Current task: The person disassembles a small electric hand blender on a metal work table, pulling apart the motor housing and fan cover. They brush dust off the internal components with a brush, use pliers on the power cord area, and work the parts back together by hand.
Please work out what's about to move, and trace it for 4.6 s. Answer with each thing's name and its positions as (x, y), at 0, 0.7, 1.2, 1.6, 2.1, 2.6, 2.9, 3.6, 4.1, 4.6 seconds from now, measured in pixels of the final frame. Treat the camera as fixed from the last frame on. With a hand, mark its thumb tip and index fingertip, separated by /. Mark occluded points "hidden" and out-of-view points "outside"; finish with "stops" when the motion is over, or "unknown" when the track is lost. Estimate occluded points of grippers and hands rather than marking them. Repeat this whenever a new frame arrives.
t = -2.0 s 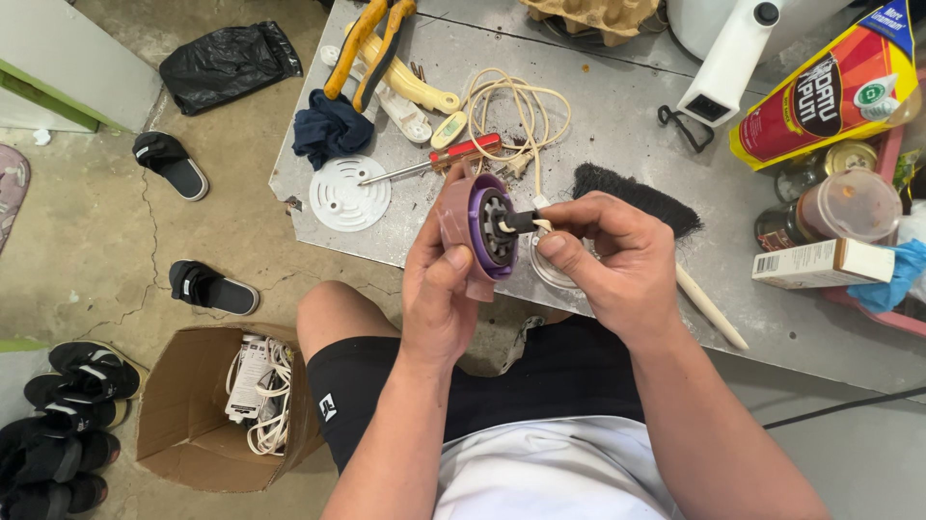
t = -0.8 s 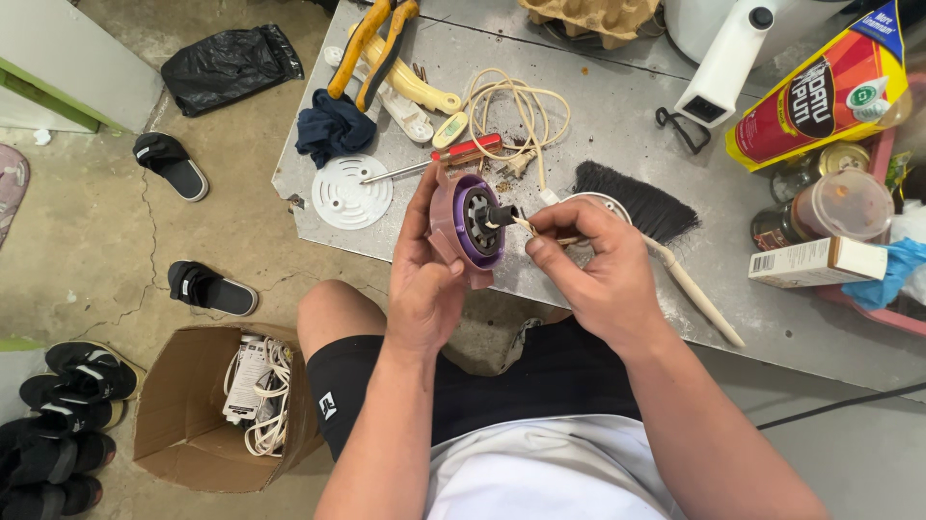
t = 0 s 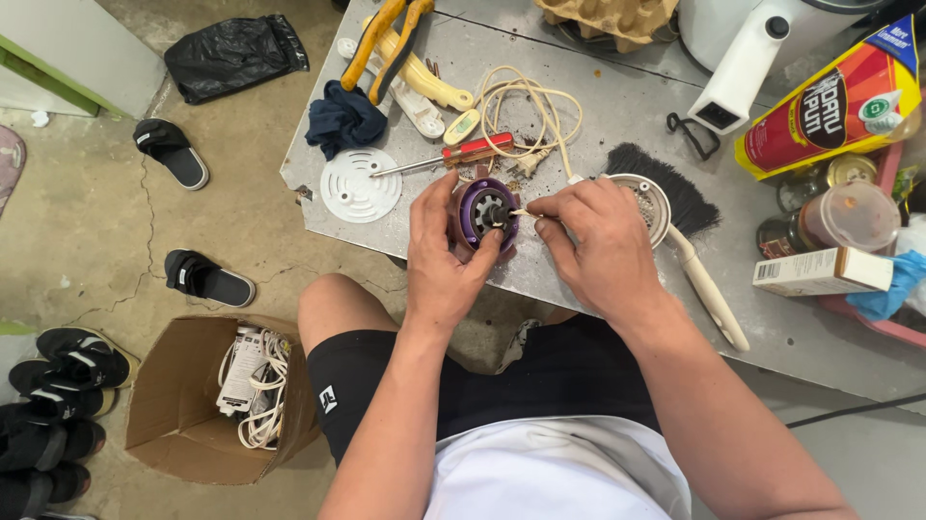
purple fan motor assembly: (486, 214) (476, 217) (468, 223) (467, 228) (475, 226) (482, 225) (478, 223) stops
white motor housing with round grille: (637, 208) (637, 208) (637, 208) (637, 208) (637, 208) (587, 209) (587, 208) (576, 212) (573, 205) (592, 185)
cream power cord: (528, 118) (520, 117) (515, 120) (512, 126) (520, 123) (524, 123) (518, 122) (528, 119) (523, 124) (542, 141)
left hand: (496, 237)/(452, 174) (489, 234)/(464, 192) (489, 234)/(476, 203) (487, 236)/(474, 205) (491, 236)/(478, 206) (488, 237)/(473, 204) (500, 238)/(480, 195) (551, 201)/(552, 189) (534, 193)/(532, 181) (508, 202)/(498, 157)
right hand: (538, 229)/(534, 211) (528, 226)/(522, 205) (538, 223)/(520, 201) (549, 219)/(538, 201) (547, 218)/(545, 205) (598, 193)/(593, 198) (609, 191)/(623, 174) (564, 230)/(564, 163) (566, 217)/(564, 161) (564, 219)/(583, 142)

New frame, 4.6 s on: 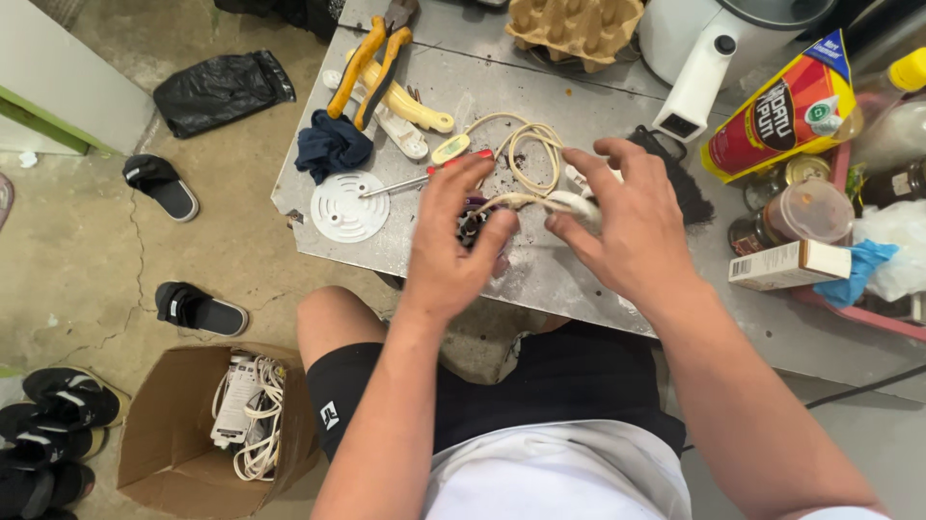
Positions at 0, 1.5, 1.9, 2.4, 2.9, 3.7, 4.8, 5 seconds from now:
white motor housing with round grille: (579, 195) (582, 216) stops
yellow-handled pliers: (375, 61) (511, 183) (656, 288) (609, 319) (557, 282) (615, 316) (649, 323) (658, 312)
cream power cord: (530, 156) (548, 154) (548, 154) (532, 167) (525, 160) (531, 162) stops
left hand: (501, 215)/(488, 173) (507, 326)/(487, 267) (525, 267)/(525, 236) (532, 218)/(529, 214) (534, 222)/(527, 213) (469, 200)/(459, 160) (548, 253)/(537, 227) (559, 228)/(544, 203)
right hand: (554, 229)/(567, 155) (476, 276)/(466, 212) (650, 362)/(612, 312) (648, 392)/(599, 342) (570, 359)/(533, 306) (645, 390)/(598, 343) (689, 395)/(639, 328) (696, 390)/(646, 316)

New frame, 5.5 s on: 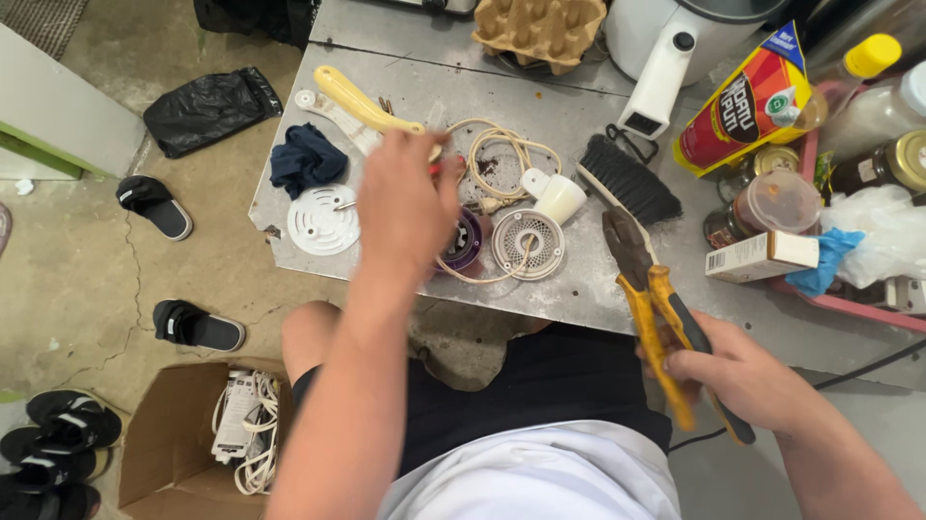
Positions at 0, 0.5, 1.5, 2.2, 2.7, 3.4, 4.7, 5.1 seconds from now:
yellow-handled pliers: (651, 296) (643, 290) (584, 238) (565, 224) (576, 221) (612, 204) (523, 204) (517, 189)
cream power cord: (499, 162) (518, 151) (535, 146) (525, 147) (519, 173) (504, 94) (554, 53) (558, 100)
left hand: (452, 162)/(446, 146) (516, 128)/(508, 125) (569, 108)/(569, 102) (547, 109)/(537, 103) (549, 144)/(533, 116) (394, 87)/(408, 74) (448, 87)/(428, 41) (469, 120)/(444, 61)
right hand: (668, 362)/(652, 347) (652, 350)/(636, 336) (608, 314)/(561, 247) (572, 287)/(554, 233) (570, 280)/(556, 249) (605, 261)/(591, 201) (533, 287)/(516, 207) (533, 273)/(521, 191)

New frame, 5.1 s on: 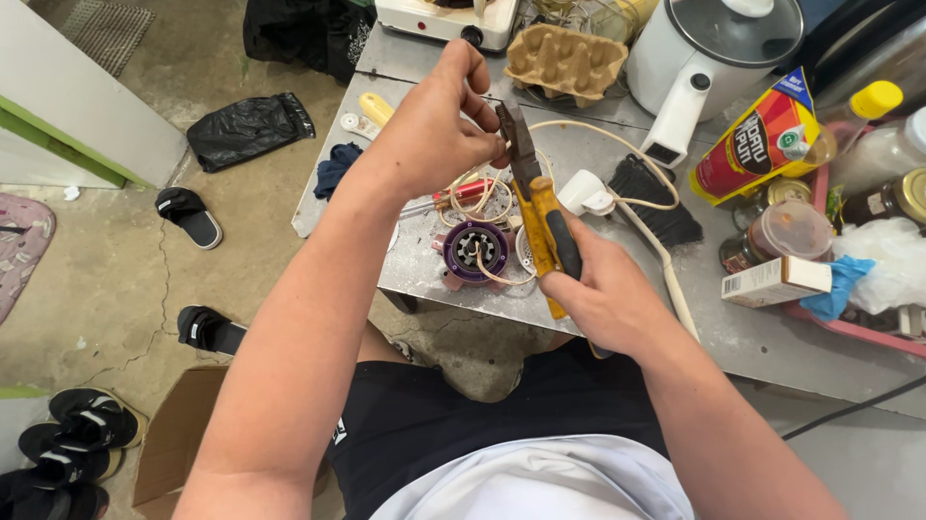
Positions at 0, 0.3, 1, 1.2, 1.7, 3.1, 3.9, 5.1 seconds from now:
white motor housing with round grille: (577, 199) (577, 199) (577, 199) (577, 199) (577, 199) (561, 202) (506, 248) (524, 213)
yellow-handled pliers: (538, 205) (537, 201) (567, 234) (595, 273) (655, 321) (617, 270) hidden hidden
cream power cord: (579, 127) (577, 123) (591, 155) (637, 206) (647, 218) (641, 232) (502, 211) (512, 187)
left hand: (498, 142)/(479, 90) (494, 137)/(471, 95) (446, 51)/(413, 23) (491, 112)/(468, 79) (535, 287)/(530, 261) (525, 231)/(526, 229) (494, 210)/(498, 210) (505, 200)/(503, 191)
right hand: (551, 282)/(542, 207) (539, 272)/(527, 231) (571, 291)/(559, 247) (609, 335)/(586, 288) (695, 385)/(679, 302) (607, 304)/(635, 247) (522, 248)/(502, 203) (537, 211)/(529, 169)

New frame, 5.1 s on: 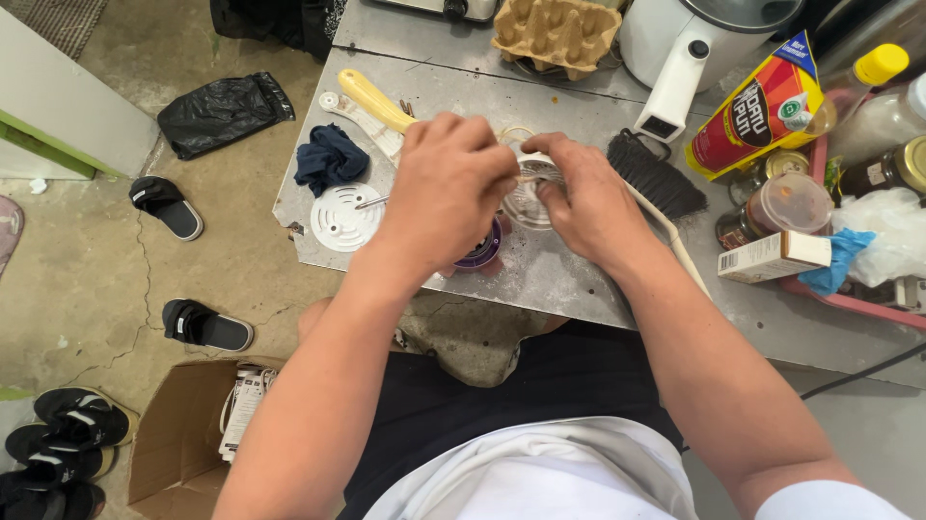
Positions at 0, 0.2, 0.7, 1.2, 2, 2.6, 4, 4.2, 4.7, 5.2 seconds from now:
purple fan motor assembly: (480, 243) (480, 243) (480, 243) (480, 243) (480, 243) (480, 243) (461, 239) (460, 238) stops
white motor housing with round grille: (532, 194) (537, 188) (542, 183) (542, 189) (534, 154) stops
cream power cord: (518, 166) (479, 141) (508, 136) (413, 77) (347, 81) (412, 109) (407, 96) stops
left hand: (512, 180)/(510, 170) (444, 134)/(439, 122) (521, 186)/(526, 167) (401, 73)/(387, 84) (207, 46)/(256, 36) (284, 108)/(310, 98) (467, 248)/(453, 234) (467, 247)/(453, 234) (464, 245)/(451, 223) (459, 245)/(449, 222)
right hand: (542, 191)/(533, 147) (548, 186)/(545, 144) (539, 189)/(539, 143) (547, 190)/(551, 147) (499, 211)/(487, 193) (475, 201)/(481, 199) (470, 207)/(482, 197) (467, 209)/(479, 204) stops

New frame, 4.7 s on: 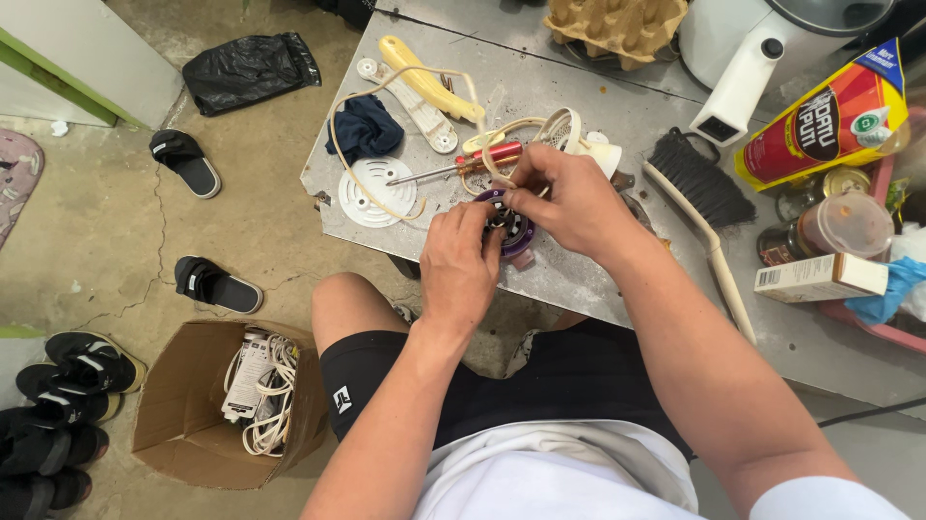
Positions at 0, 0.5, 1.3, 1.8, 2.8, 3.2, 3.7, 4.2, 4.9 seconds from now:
cream power cord: (451, 74) (456, 77) (451, 72) (455, 82) (482, 83) (487, 82) (476, 85) (490, 85) (486, 101)
left hand: (500, 233)/(490, 209) (496, 232)/(489, 208) (500, 233)/(490, 218) (509, 202)/(495, 166) (506, 190)/(503, 179) (514, 199)/(516, 182) (513, 204)/(517, 191) (494, 230)/(494, 215) (493, 237)/(486, 232)
right hand: (510, 201)/(522, 190) (508, 199)/(521, 194) (502, 198)/(515, 189) (513, 199)/(509, 176) (491, 245)/(517, 195) (489, 245)/(513, 194) (489, 248)/(513, 196) (496, 252)/(517, 196) (513, 226)/(512, 206)

